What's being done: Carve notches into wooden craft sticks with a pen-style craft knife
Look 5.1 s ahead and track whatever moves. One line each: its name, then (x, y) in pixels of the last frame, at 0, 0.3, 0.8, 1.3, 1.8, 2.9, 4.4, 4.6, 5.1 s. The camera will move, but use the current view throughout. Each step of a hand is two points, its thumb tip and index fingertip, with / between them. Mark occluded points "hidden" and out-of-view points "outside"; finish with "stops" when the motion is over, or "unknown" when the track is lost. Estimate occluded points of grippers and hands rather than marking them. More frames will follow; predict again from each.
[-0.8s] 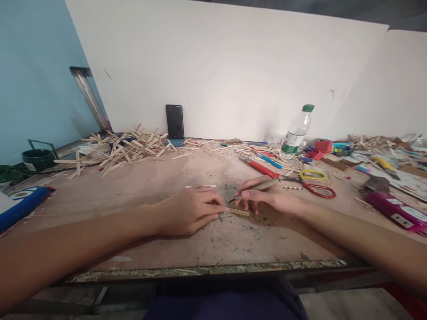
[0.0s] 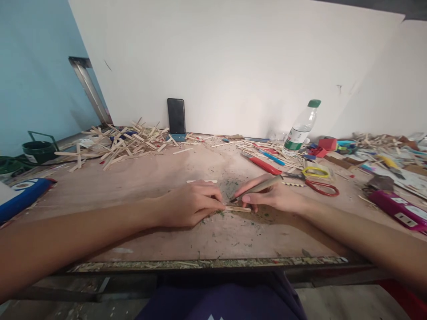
right hand: (239, 200)/(233, 200) (238, 204)/(232, 203) (237, 204)/(231, 205) (236, 205)/(234, 206) (236, 205)/(235, 208) (238, 205)/(241, 208) (236, 204)/(232, 206) stops

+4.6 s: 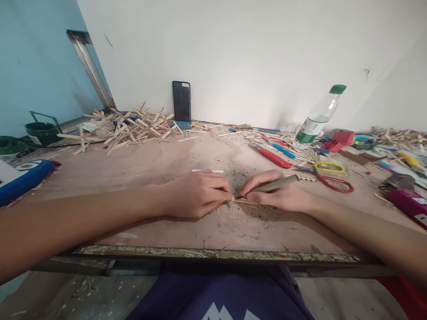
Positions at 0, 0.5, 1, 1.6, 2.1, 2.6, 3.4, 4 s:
left hand: (225, 199)/(231, 204) (225, 198)/(231, 204) (226, 199)/(232, 204) (225, 199)/(231, 203) (225, 199)/(231, 203) (225, 199)/(232, 204) (224, 199)/(228, 206) (223, 200)/(222, 207)

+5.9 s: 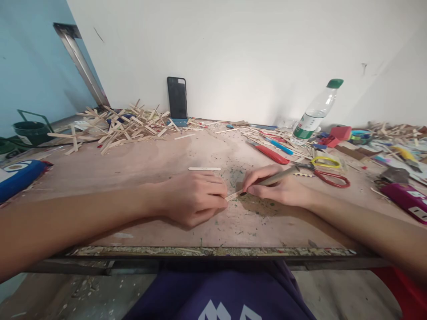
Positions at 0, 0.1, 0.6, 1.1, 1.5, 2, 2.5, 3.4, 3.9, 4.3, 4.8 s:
pen-style craft knife: (271, 180) (270, 180) (269, 181) (270, 183) (267, 183) (266, 183) (266, 185) (267, 184) (266, 187) stops
wooden craft stick: (234, 195) (233, 196) (231, 196) (229, 198) (228, 198) (229, 197) (229, 198) (230, 200) stops
left hand: (220, 204)/(218, 213) (220, 206)/(220, 215) (227, 208)/(238, 195) (229, 214)/(239, 195) (230, 214)/(238, 195) (229, 213)/(235, 198) (229, 213)/(236, 197) (230, 213)/(235, 197) (232, 220)/(236, 196) (233, 220)/(237, 196) (233, 221)/(240, 194)
right hand: (244, 193)/(245, 196) (243, 192)/(243, 195) (243, 193)/(243, 195) (242, 194)/(240, 197) (237, 193)/(236, 196) (237, 194)/(235, 196) (237, 194)/(237, 198) (237, 194)/(239, 198) (237, 200)/(233, 199) stops

